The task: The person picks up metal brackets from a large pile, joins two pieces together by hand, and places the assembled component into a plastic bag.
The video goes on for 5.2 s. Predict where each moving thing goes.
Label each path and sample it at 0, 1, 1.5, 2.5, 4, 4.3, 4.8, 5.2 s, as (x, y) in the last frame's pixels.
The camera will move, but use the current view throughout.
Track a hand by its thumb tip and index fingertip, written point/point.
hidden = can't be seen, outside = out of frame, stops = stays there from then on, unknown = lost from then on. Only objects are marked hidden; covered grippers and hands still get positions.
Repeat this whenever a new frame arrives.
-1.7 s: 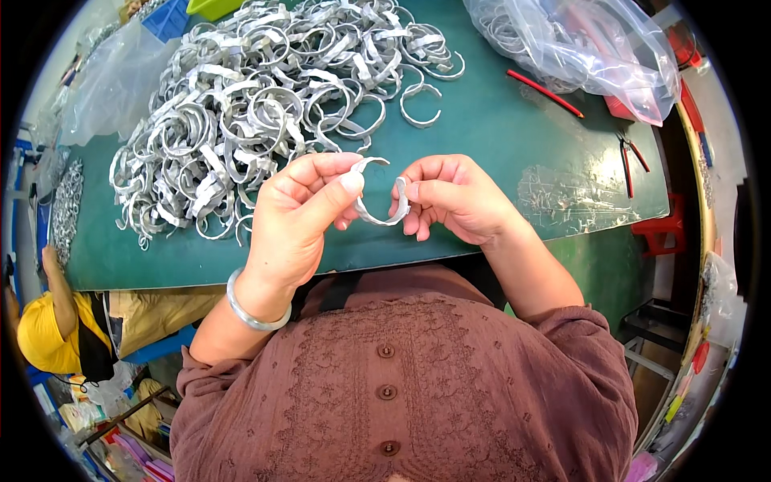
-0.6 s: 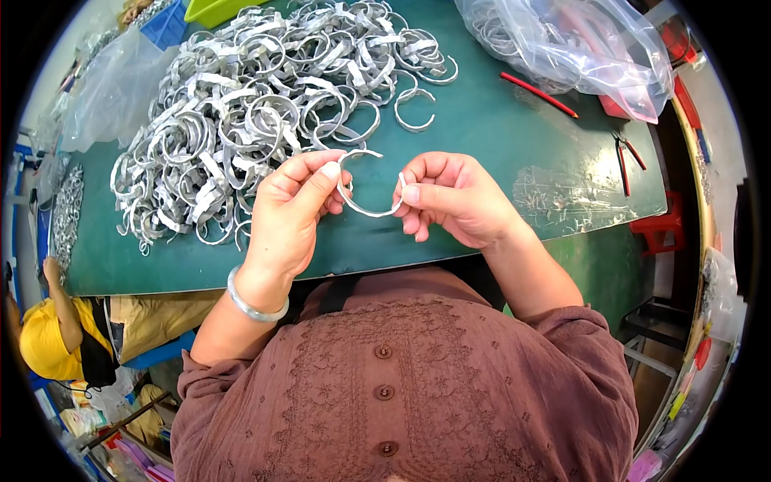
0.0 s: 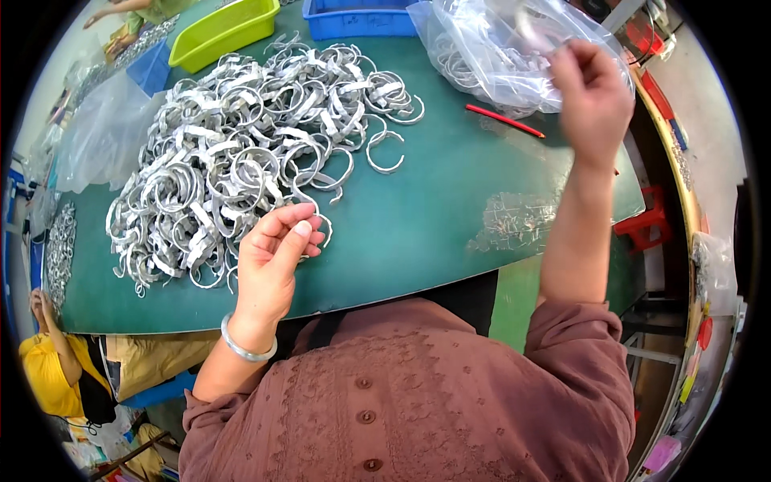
silver C-shaped metal band: (385, 152) (383, 169) (340, 196) (353, 197) (343, 192) (341, 194) (336, 208) (329, 222)
left hand: (301, 224)/(309, 208) (327, 239)/(330, 215) (316, 200)/(325, 193) (312, 203)/(336, 202) (318, 211)/(318, 177) (316, 215)/(294, 163) (328, 215)/(320, 168) (330, 222)/(326, 175)
right hand: (560, 50)/(561, 45) (405, 181)/(401, 179) (381, 159)/(366, 142) (379, 168)/(365, 168) (383, 194)/(366, 159) (380, 202)/(366, 150) (357, 233)/(342, 173) (344, 247)/(329, 198)

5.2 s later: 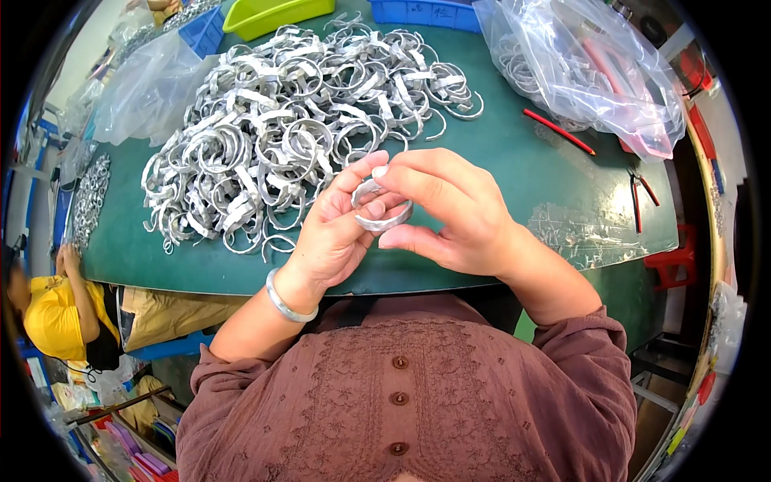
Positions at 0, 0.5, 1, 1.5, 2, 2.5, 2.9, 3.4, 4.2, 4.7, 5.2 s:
silver C-shaped metal band: (382, 204) (476, 120) hidden hidden hidden hidden hidden hidden hidden hidden hidden
silver C-shaped metal band: (465, 104) (465, 104) (465, 104) (462, 111) (464, 119) (406, 186) (385, 192) (405, 174) (389, 187) stops
left hand: (380, 205)/(381, 157) (365, 212)/(364, 163) (360, 221)/(371, 196) (357, 227)/(369, 207) (362, 229)/(375, 211) (364, 201)/(385, 192) (355, 202)/(370, 191) (364, 207)/(371, 177) (360, 205)/(377, 184) (348, 199)/(368, 180) (353, 208)/(361, 178)
right hand: (393, 232)/(388, 179) (507, 152)/(508, 140) (565, 64)/(563, 46) (480, 123)/(479, 119) (478, 131)/(476, 127) (456, 203)/(449, 196) (428, 188)/(420, 165) (416, 205)/(415, 185) (424, 175)/(411, 165) (425, 178)/(418, 167) (425, 185)/(414, 170)

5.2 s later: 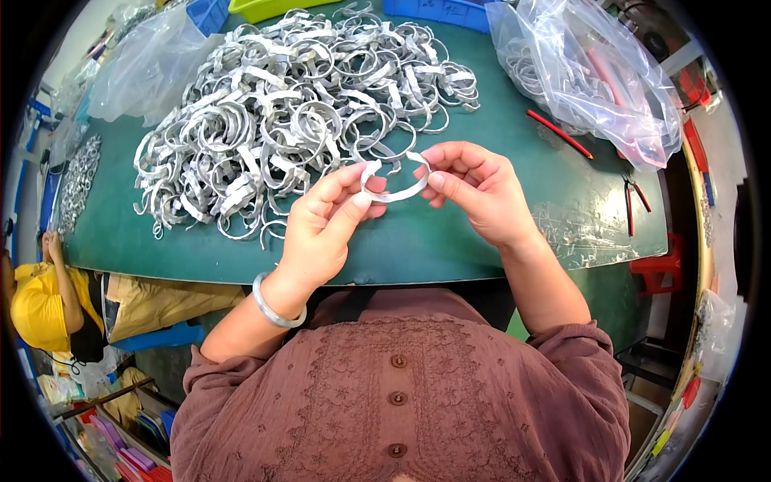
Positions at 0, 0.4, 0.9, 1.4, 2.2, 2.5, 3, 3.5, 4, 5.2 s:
silver C-shaped metal band: (395, 178) (399, 181) (396, 181) (397, 195) (438, 150) (619, 61) hidden hidden hidden hidden
silver C-shaped metal band: hidden hidden hidden hidden hidden hidden hidden (462, 98) (454, 110) (480, 98)
left hand: (360, 196)/(369, 165) (371, 208)/(377, 173) (361, 192)/(372, 161) (374, 193)/(392, 176) (367, 199)/(377, 159) (370, 208)/(387, 186) (366, 213)/(385, 197) (368, 212)/(384, 198) (367, 210)/(383, 197) (375, 211)/(391, 195)
right hand: (435, 175)/(424, 159) (435, 177)/(423, 160) (437, 191)/(427, 172) (416, 210)/(415, 193) (455, 208)/(454, 198) (628, 80)/(629, 62) (476, 83)/(473, 77) (480, 109)/(482, 101) (470, 133)/(469, 124) (490, 108)/(498, 102)

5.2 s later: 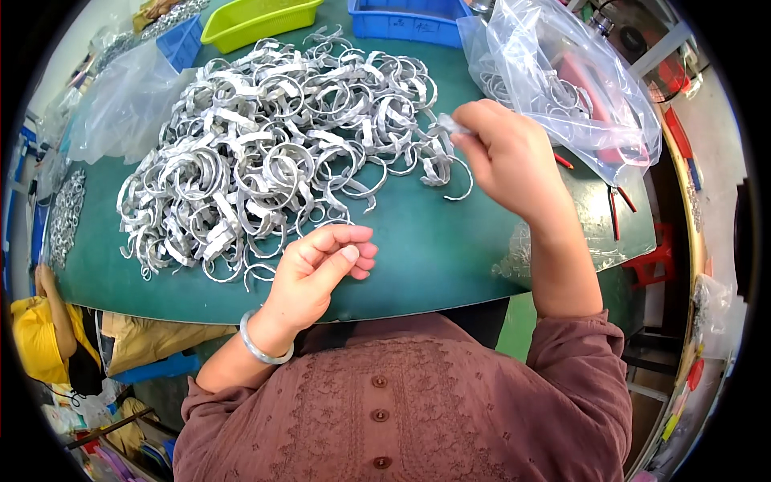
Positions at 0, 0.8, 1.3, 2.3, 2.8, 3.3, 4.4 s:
silver C-shaped metal band: (452, 127) (368, 203) (373, 208) (375, 209) (384, 210) (382, 199) (389, 210)
left hand: (352, 250)/(367, 233) (337, 222)/(351, 208) (337, 218)/(353, 204) (346, 215)/(361, 196) (365, 220)/(379, 204) (358, 218)/(366, 201) (387, 234)/(379, 208)
right hand: (463, 137)/(471, 129) (406, 182)/(394, 166) (413, 182)/(392, 178) (411, 204)/(395, 180) (411, 202)/(397, 175) (423, 179)/(406, 167) (414, 191)/(398, 183)

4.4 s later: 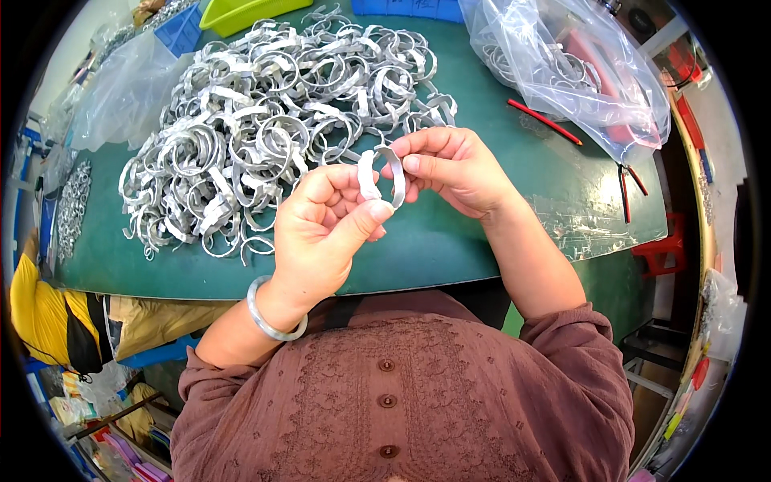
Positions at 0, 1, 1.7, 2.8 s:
left hand: (378, 201)/(370, 176) (384, 204)/(379, 175) (389, 211)/(383, 177) (343, 192)/(349, 167)

